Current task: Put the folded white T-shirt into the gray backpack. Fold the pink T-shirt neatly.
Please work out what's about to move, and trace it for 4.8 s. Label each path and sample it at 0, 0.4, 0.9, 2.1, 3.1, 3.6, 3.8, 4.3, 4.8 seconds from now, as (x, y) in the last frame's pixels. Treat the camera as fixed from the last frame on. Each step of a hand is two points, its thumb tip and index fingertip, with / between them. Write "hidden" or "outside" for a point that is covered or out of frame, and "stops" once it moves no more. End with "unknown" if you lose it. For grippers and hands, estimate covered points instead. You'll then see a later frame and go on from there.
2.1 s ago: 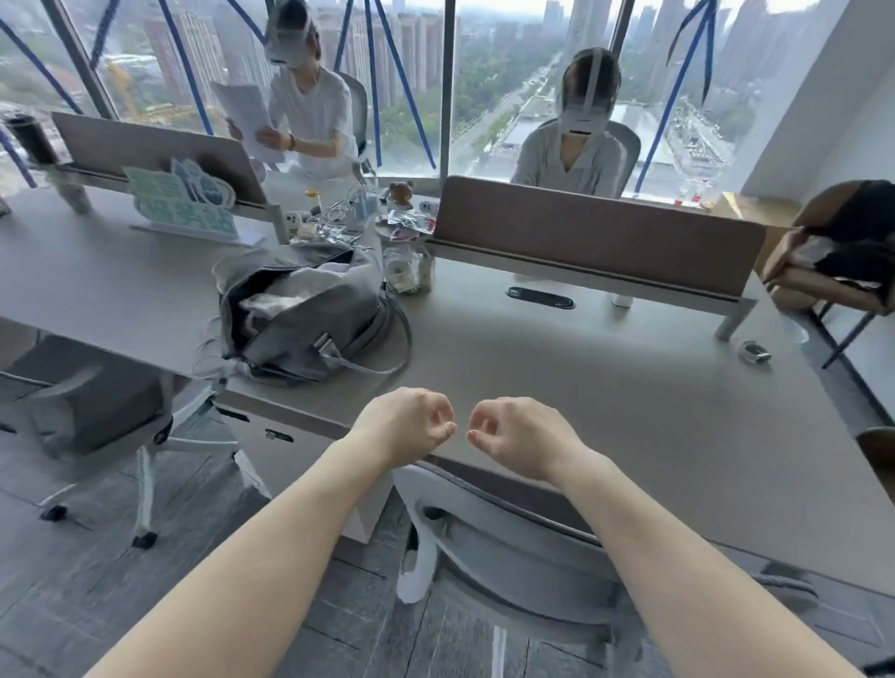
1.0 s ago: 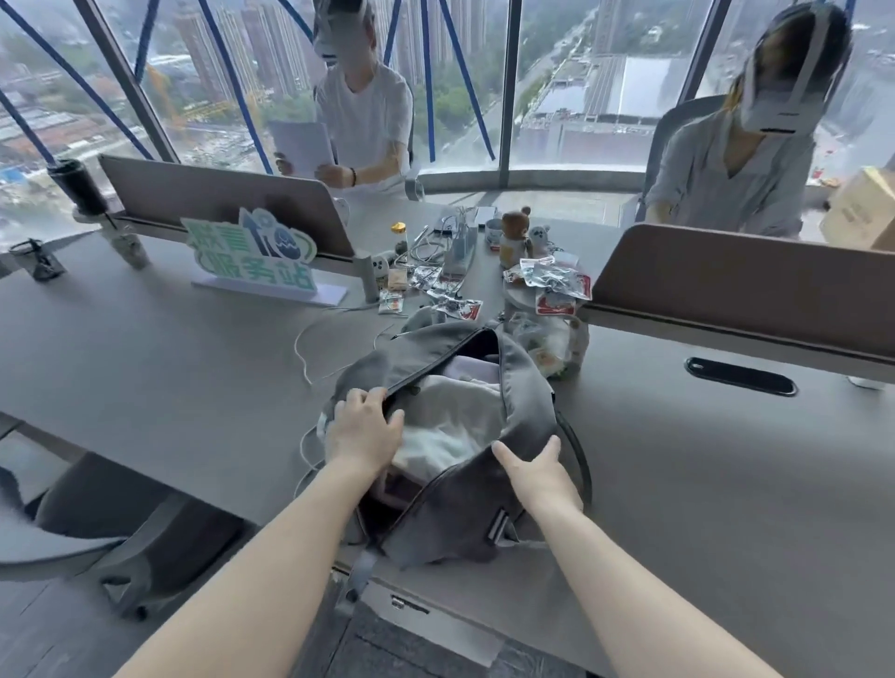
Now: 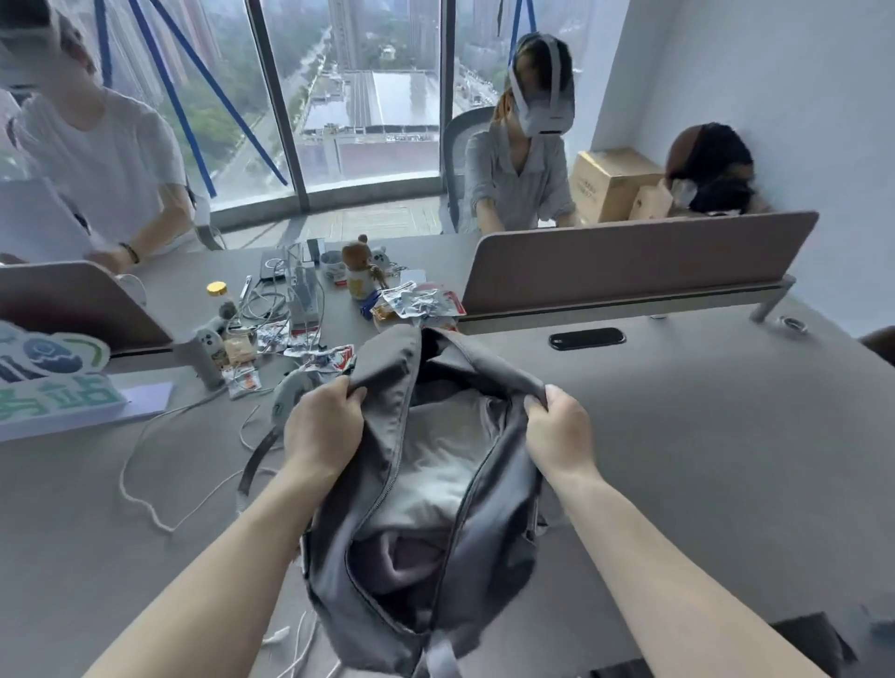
gray backpack: (427, 489) (663, 447) (802, 489) (819, 492) stops
left hand: (357, 385)/(352, 397) (588, 350)/(578, 365) (714, 397)/(717, 414) outside outside outside outside outside outside
right hand: (532, 397)/(533, 416) (802, 357)/(806, 374) outside outside outside outside outside outside outside

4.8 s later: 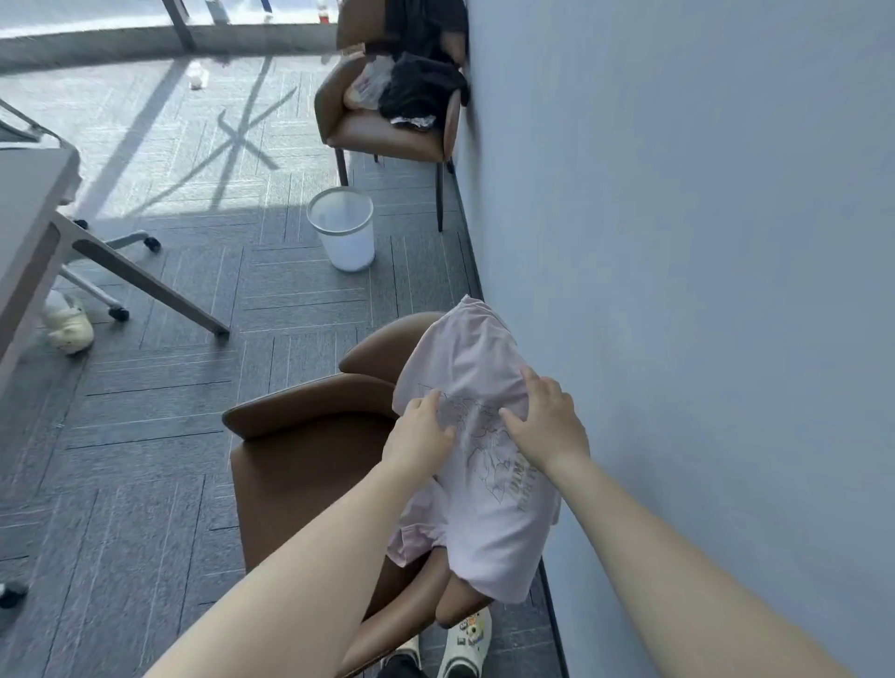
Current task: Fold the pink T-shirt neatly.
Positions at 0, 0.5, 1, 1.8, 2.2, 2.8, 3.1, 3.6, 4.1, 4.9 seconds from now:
pink T-shirt: (478, 445) (493, 451) (464, 455) outside outside outside outside outside outside outside
left hand: (448, 425)/(437, 386) (476, 396)/(478, 399) (412, 398)/(387, 418) unknown
right hand: (505, 406)/(525, 367) (526, 387)/(527, 390) (432, 337)/(426, 343) unknown

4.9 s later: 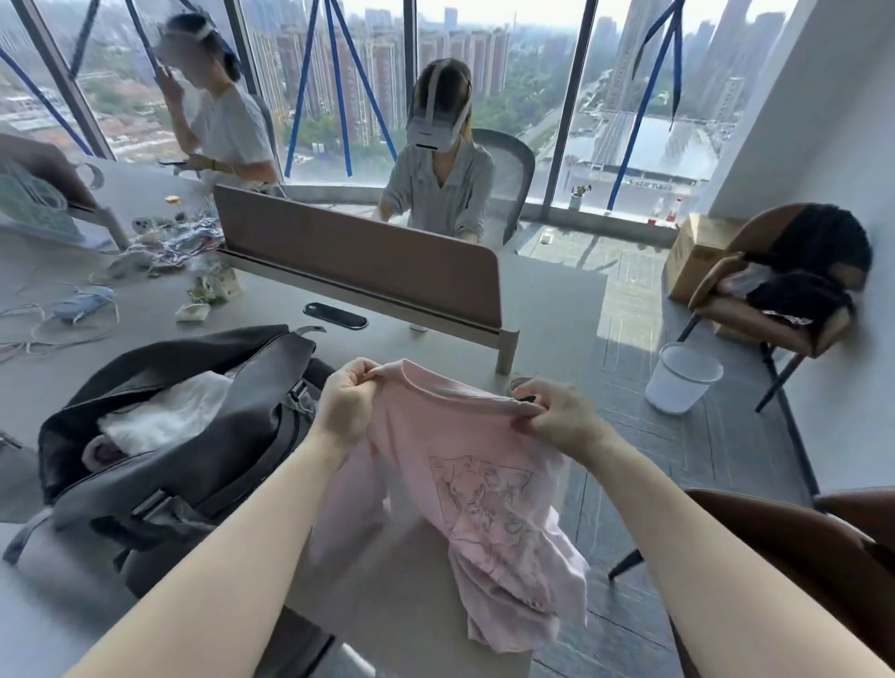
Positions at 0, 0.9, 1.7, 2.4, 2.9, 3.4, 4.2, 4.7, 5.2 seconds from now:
pink T-shirt: (468, 496) (465, 462) (478, 443) (508, 454) (507, 454) (503, 404) (529, 387) (521, 356) (503, 370)
left hand: (383, 380)/(388, 386) (354, 294)/(354, 306) (341, 258)/(360, 266) (499, 293)/(490, 305) (484, 305)/(488, 319) (481, 247)/(498, 246) (499, 317)/(495, 312) (459, 343)/(455, 350) (438, 356)/(442, 369)
right hand: (517, 423)/(511, 398) (575, 339)/(564, 301) (586, 303)/(596, 328) (493, 310)/(500, 279) (512, 309)/(516, 305) (552, 246)/(555, 222) (557, 167)/(552, 160) (632, 89)/(627, 62) (673, 160)/(664, 164)

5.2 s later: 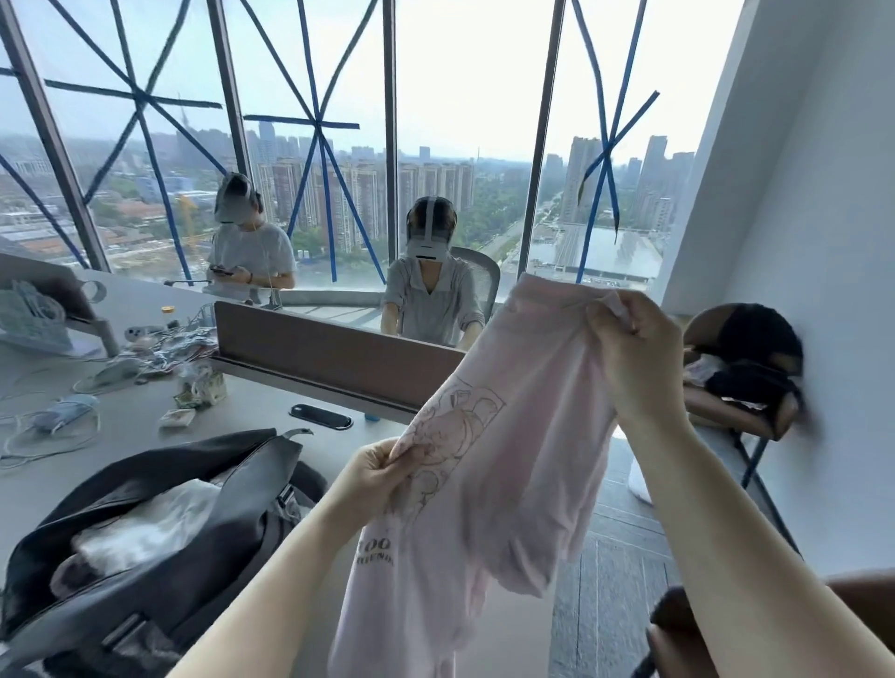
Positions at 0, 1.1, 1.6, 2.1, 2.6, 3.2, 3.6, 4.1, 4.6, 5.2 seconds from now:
pink T-shirt: (482, 468) (454, 599) (463, 578) (445, 599) (412, 601) (408, 635) (415, 638) (411, 636) (403, 629) (399, 621)
left hand: (426, 457)/(430, 469) (404, 523)/(411, 545) (408, 517)/(404, 533) (392, 554)/(377, 566) (330, 595)/(315, 602) (316, 645)/(310, 648) (324, 649)/(322, 648) (307, 652)/(314, 623) outside (321, 577)/(326, 587)
right hand: (594, 305)/(588, 308) (570, 478)/(562, 476) (546, 503)/(535, 496) (474, 551)/(465, 540) (458, 630)/(448, 598) outside outside outside outside outside

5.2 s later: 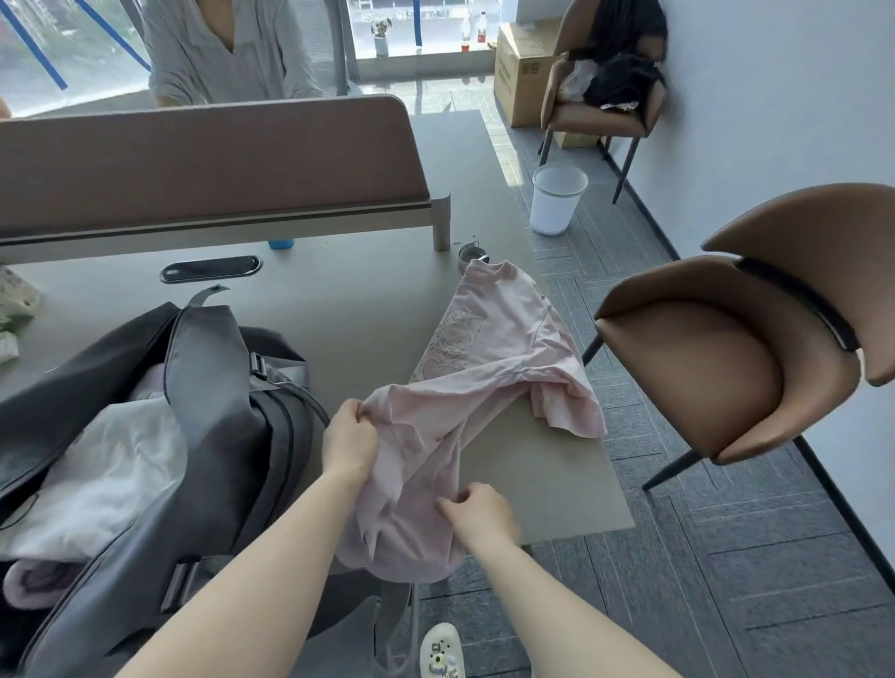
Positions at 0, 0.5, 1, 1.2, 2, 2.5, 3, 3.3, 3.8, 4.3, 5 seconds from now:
pink T-shirt: (461, 412) (467, 417) (470, 418) (469, 423) (476, 423) (479, 424) (470, 431) (461, 432) (467, 426) (475, 394) (494, 384)
left hand: (359, 419)/(371, 423) (393, 467)/(388, 478) (399, 462)/(384, 469) (399, 469)/(382, 472) (449, 478)/(433, 484) (415, 477)/(398, 472) (378, 472)/(375, 478) (373, 478)/(370, 489) (393, 458)/(394, 443) (493, 406)/(495, 394) (480, 377)/(476, 364)
right hand: (441, 499)/(457, 513) (464, 508)/(469, 513) (501, 507)/(493, 514) (497, 537)/(505, 560) (528, 458)/(528, 460) (505, 512)/(509, 521) (503, 512)/(499, 509) (489, 515)/(495, 532) (529, 469)/(526, 467) (590, 374)/(578, 366) (555, 348)/(544, 348)

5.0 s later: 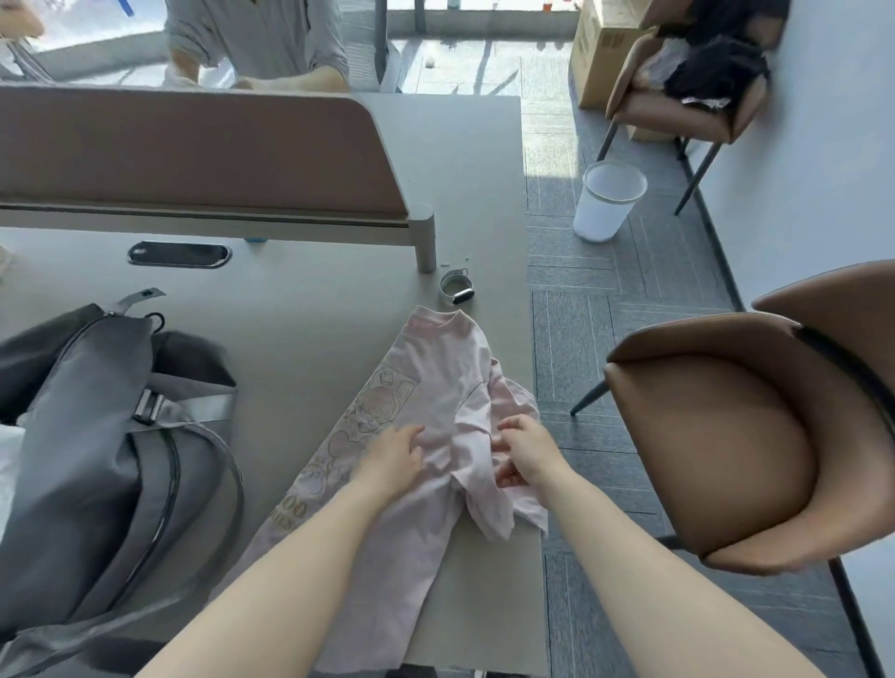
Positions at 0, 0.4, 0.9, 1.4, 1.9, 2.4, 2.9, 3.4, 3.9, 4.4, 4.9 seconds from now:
pink T-shirt: (427, 461) (412, 465) (418, 457) (410, 449) (411, 449) (422, 428) (435, 412) (419, 454) (425, 461) (392, 483) (384, 481)
left hand: (415, 448)/(420, 426) (410, 443)/(417, 430) (400, 436)/(411, 419) (474, 448)/(478, 430) (506, 475)/(497, 469) (508, 400)/(537, 383) (515, 380)/(528, 370) (489, 482)/(500, 428) (468, 445)/(473, 439) (345, 402)/(391, 426) (382, 429)/(374, 427)
right hand: (505, 436)/(494, 431) (445, 448)/(452, 451) (541, 419)/(538, 404) (543, 430)/(550, 413) (590, 443)/(583, 422) (527, 489)/(522, 476) (542, 479)/(538, 480) (529, 427)/(525, 427) (552, 477)/(574, 474) (449, 422)/(433, 414) (410, 510)/(414, 491)

